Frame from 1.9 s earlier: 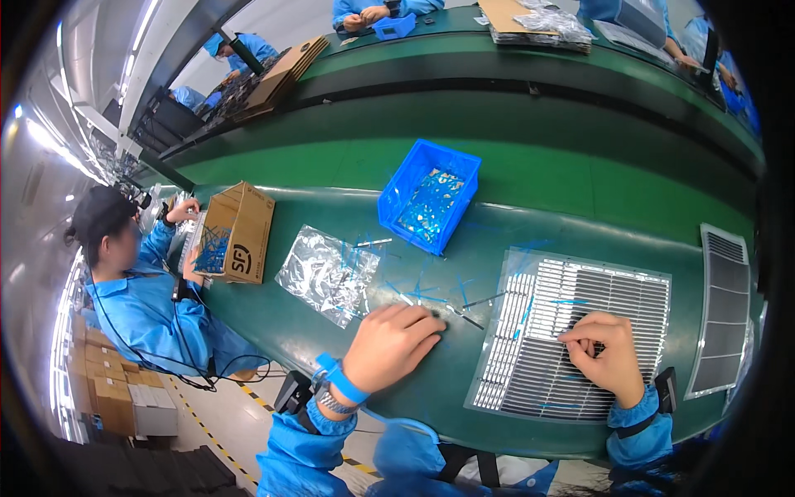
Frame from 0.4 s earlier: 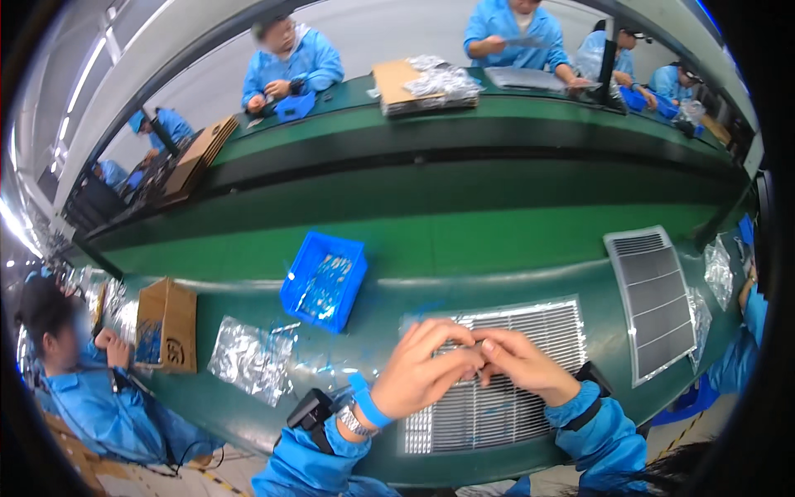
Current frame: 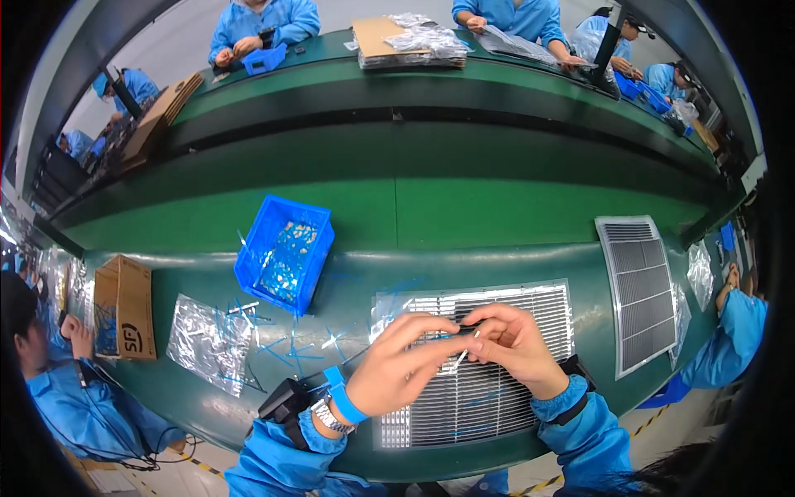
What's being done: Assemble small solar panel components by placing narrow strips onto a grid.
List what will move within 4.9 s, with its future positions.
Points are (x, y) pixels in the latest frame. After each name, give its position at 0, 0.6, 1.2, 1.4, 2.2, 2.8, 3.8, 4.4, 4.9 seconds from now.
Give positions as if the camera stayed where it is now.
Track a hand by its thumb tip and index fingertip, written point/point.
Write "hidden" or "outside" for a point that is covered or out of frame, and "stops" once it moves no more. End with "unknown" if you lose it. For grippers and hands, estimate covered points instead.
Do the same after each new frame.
narrow black and silver strip: (467, 348) (457, 352) (453, 356) (452, 354) (460, 374) (457, 359) (466, 349) (440, 383) (441, 385)
left hand: (442, 361)/(467, 343) (448, 359)/(448, 354) (447, 360)/(447, 355) (446, 359)/(444, 355) (453, 380)/(456, 375) (439, 366)/(438, 368) (284, 268)/(293, 249) (400, 381)/(384, 380) (398, 395)/(400, 386)
right hand: (470, 348)/(464, 336) (468, 354)/(465, 348) (469, 352)/(466, 347) (468, 352)/(466, 347) (461, 364)/(457, 362) (470, 363)/(470, 348) (481, 354)/(487, 345) (472, 392)/(470, 382) (470, 396)/(468, 384)

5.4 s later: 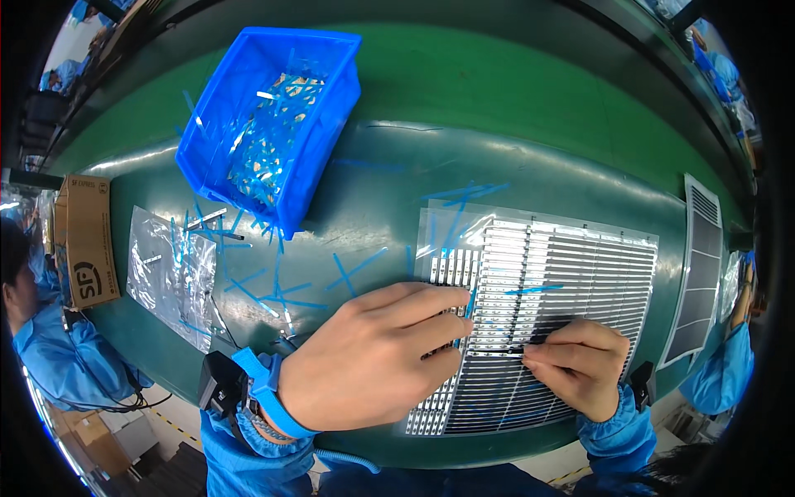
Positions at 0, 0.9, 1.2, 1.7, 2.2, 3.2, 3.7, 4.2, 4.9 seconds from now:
narrow black and silver strip: (497, 354) (516, 376) (515, 375) (512, 359) (517, 366) (501, 348) stops
left hand: (441, 370)/(446, 359) (489, 394)/(496, 368) (492, 386)/(496, 375) (485, 373)/(492, 358) (490, 380)/(496, 368) (449, 366)/(455, 347) stops
right hand: (525, 367)/(529, 353) (540, 384)/(536, 371) (539, 385)/(534, 372) (522, 377)/(533, 357) (534, 380)/(534, 368) (528, 363)/(533, 349) stops

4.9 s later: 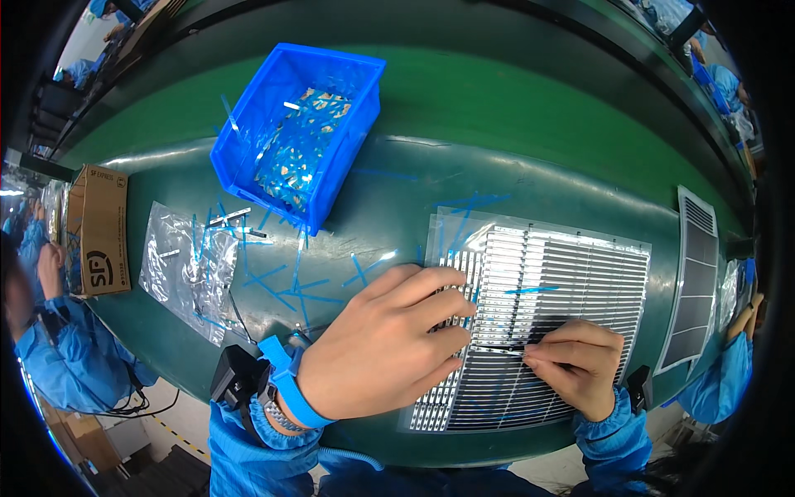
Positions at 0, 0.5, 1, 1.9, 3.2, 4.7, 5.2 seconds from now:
left hand: (453, 364)/(462, 344) (452, 363)/(462, 344) (452, 363)/(462, 344) (454, 375)/(474, 355) (455, 390)/(482, 362) (456, 383)/(481, 359) (456, 378)/(475, 357)
right hand: (524, 364)/(527, 350) (525, 363)/(529, 349) (523, 362)/(528, 349) (521, 360)/(523, 348) (518, 359)/(520, 349) (525, 367)/(512, 355) (523, 368)/(507, 356)

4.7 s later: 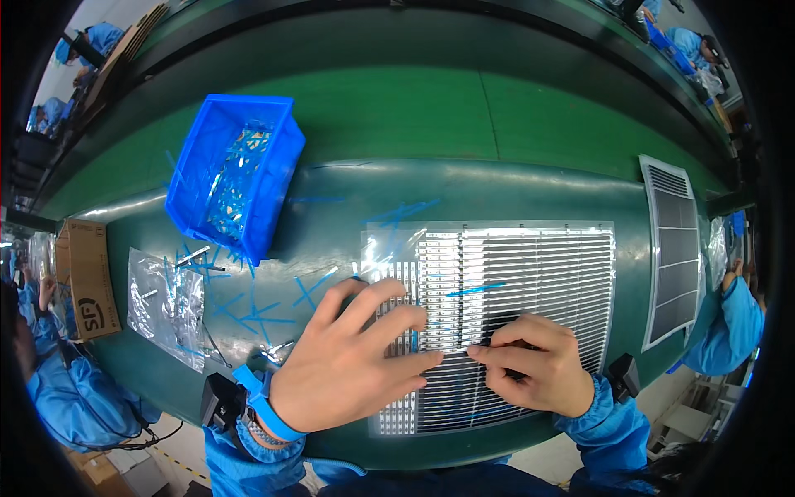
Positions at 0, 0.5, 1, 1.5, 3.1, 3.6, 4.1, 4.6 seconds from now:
left hand: (416, 390)/(437, 365) (416, 385)/(430, 363) (406, 388)/(414, 367) (407, 366)/(407, 355) (327, 306)/(325, 294) (326, 308)/(323, 312) (319, 312)/(314, 310) (313, 305)/(315, 305)
right hand: (491, 366)/(471, 356) (489, 367)/(467, 357) (482, 368)/(459, 356) (483, 365)/(460, 355) (475, 349)/(466, 334) stops

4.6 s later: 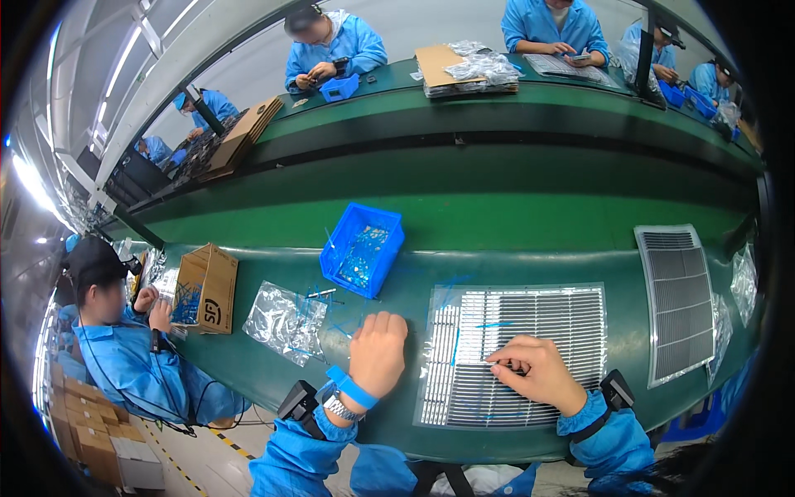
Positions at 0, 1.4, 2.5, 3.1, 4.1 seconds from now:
left hand: (398, 334)/(399, 334) (492, 352)/(491, 339) (486, 351)/(484, 347) (485, 372)/(488, 366) (478, 355)/(476, 354)
right hand: (495, 371)/(489, 359) (506, 350)/(507, 343) (503, 347)/(503, 344) (501, 354)/(498, 356) (513, 346)/(515, 335)

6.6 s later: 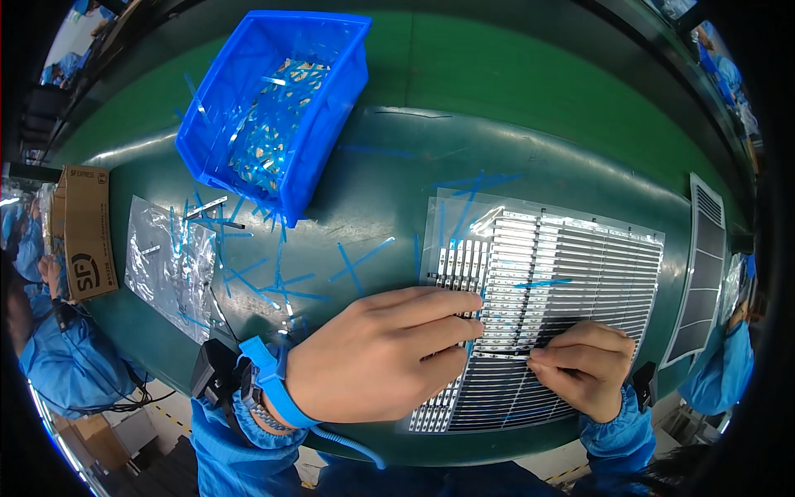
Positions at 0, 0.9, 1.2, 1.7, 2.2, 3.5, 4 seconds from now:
left hand: (443, 373)/(455, 358) (447, 376)/(458, 357) (449, 376)/(459, 357) (445, 376)/(469, 357) (446, 373)/(472, 358) (443, 390)/(495, 358) (449, 394)/(497, 360)

